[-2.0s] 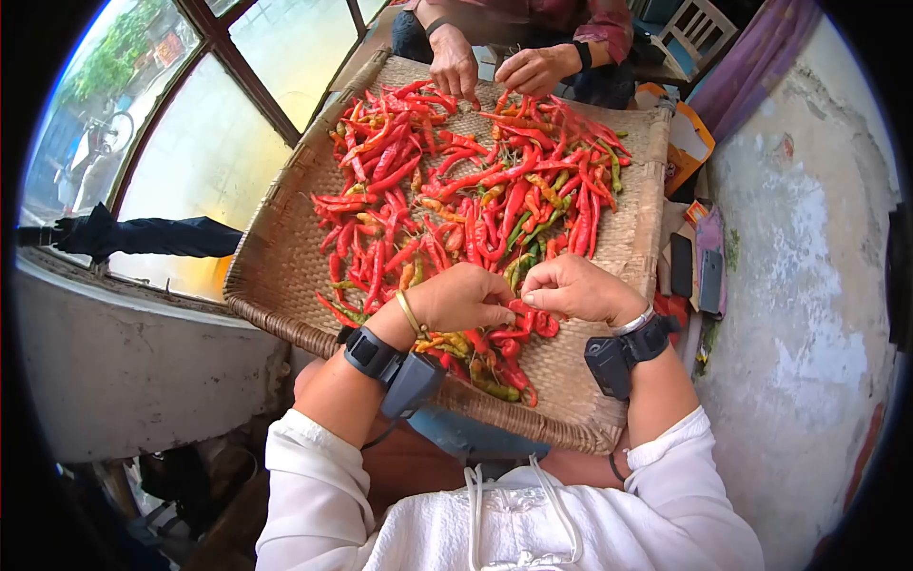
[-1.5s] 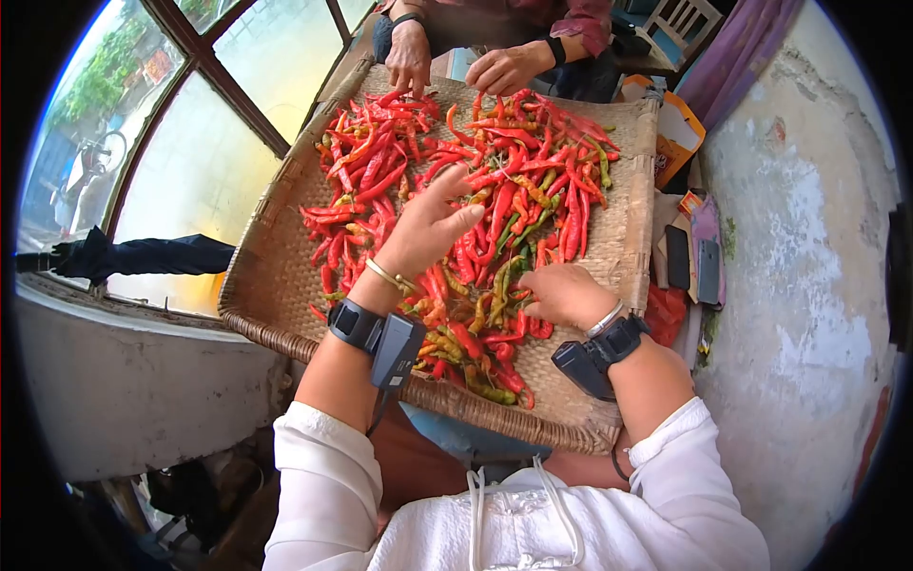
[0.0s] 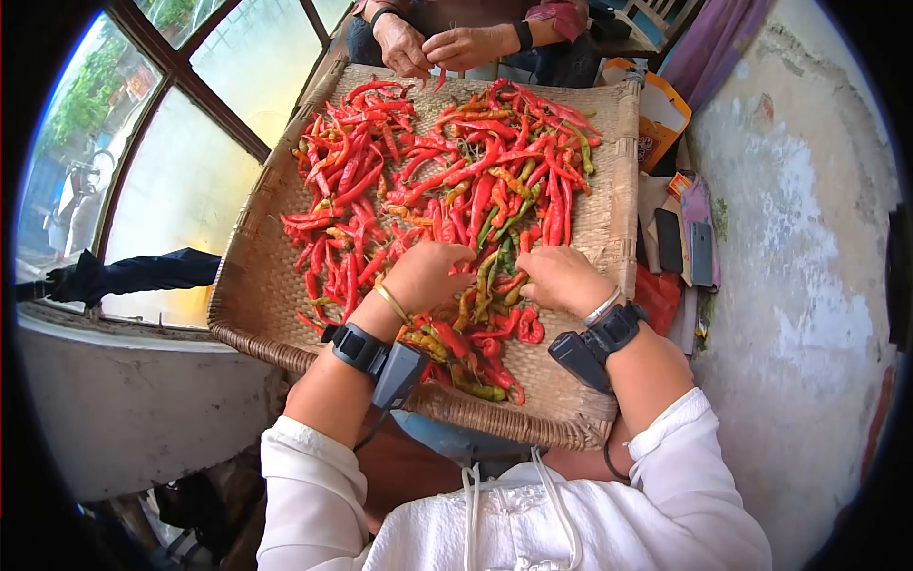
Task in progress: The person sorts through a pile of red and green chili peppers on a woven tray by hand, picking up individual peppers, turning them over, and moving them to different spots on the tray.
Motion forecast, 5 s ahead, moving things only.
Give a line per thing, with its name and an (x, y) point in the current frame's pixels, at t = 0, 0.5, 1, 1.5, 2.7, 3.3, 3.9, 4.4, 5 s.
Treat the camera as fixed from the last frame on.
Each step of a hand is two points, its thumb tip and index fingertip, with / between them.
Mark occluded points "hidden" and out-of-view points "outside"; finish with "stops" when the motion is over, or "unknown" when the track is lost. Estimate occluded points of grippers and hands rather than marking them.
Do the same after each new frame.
curved yellow-green chili: hidden (542, 297) (536, 291) (523, 273) (497, 295) (449, 163) hidden hidden hidden
left hand: (472, 280)/(472, 258) (454, 348)/(455, 337) (454, 248)/(448, 253) (440, 278)/(428, 283) (472, 300)/(471, 283) (451, 221)/(454, 222) (492, 360)/(496, 348) (468, 259)/(471, 252) (479, 352)/(479, 350)
right hand: (527, 289)/(529, 271) (542, 273)/(536, 264) (545, 276)/(538, 272) (503, 278)/(501, 275) (512, 307)/(518, 292) (517, 238)/(522, 232) (500, 282)/(504, 271) (519, 243)/(520, 237) (529, 318)/(521, 314)

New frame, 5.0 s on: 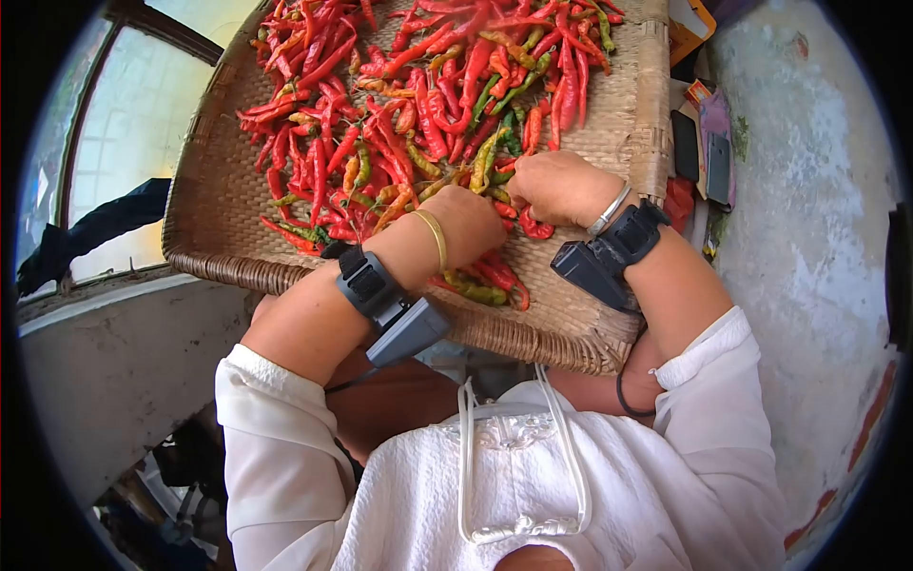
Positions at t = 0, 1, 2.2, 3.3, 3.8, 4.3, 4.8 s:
left hand: (475, 248)/(475, 245) (409, 71)/(416, 70) (408, 217)/(403, 209) (400, 129)/(398, 124) (389, 195)/(401, 185) (416, 150)/(414, 143) (421, 59)/(423, 39)
right hand: (537, 207)/(526, 203) (497, 80)/(489, 65) (462, 209)/(451, 194) (463, 182)/(472, 186) (470, 111)/(459, 105) (464, 135)/(443, 120) (476, 203)/(469, 187)

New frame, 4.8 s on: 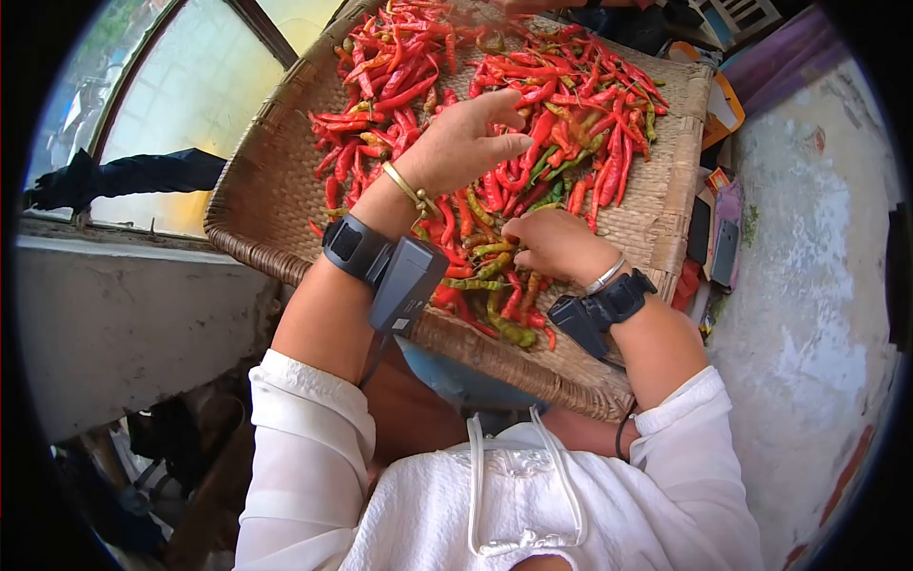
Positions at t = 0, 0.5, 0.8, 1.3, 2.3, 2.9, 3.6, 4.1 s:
long yellow-green chili: hidden hidden hidden hidden (574, 91) (553, 72) stops
wrinkled yellow chili: hidden hidden hidden hidden (543, 218) (533, 160) hidden hidden
tapered red chili: hidden hidden hidden hidden (534, 251) (548, 195) (546, 211) hidden
left hand: (518, 125)/(517, 105) (484, 212)/(481, 215) (493, 226)/(474, 224) (503, 270)/(498, 263) (526, 224)/(532, 224) (527, 153)/(527, 156) (526, 157)/(533, 149) (521, 248)/(528, 236)
right hand: (522, 257)/(517, 242) (540, 243)/(540, 237) (589, 136)/(577, 127) (538, 199)/(536, 188) (603, 132)/(600, 119) (562, 175)/(543, 192) (549, 224)/(556, 233) (567, 224)/(563, 214)

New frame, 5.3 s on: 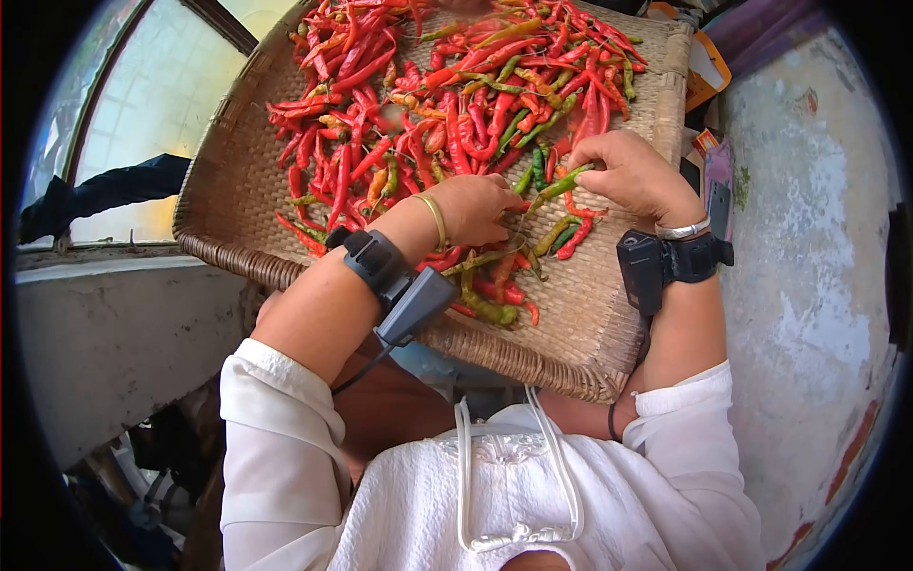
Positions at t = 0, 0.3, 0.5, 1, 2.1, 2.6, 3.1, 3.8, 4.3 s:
light green chili: (561, 186) (557, 119) (539, 130) (567, 62) hidden hidden hidden hidden hidden
slender bright green chili: hidden hidden hidden (509, 132) (509, 132) (509, 132) (513, 146) (532, 159) (517, 51)
left hand: (503, 230)/(508, 209) (497, 245)/(498, 235) (500, 240)/(504, 225) (488, 197)/(507, 173) (498, 115)/(494, 64) (467, 178)/(467, 170) (486, 244)/(482, 231) (481, 216)/(482, 204) (479, 179)/(478, 172)
right hand: (586, 182)/(575, 171) (591, 114)/(580, 108) (572, 125)/(558, 118) (584, 87)/(571, 79) (534, 195)/(536, 189) (531, 138)/(529, 99) (538, 162)/(524, 151) (526, 126)/(538, 127) (532, 109)/(525, 109)

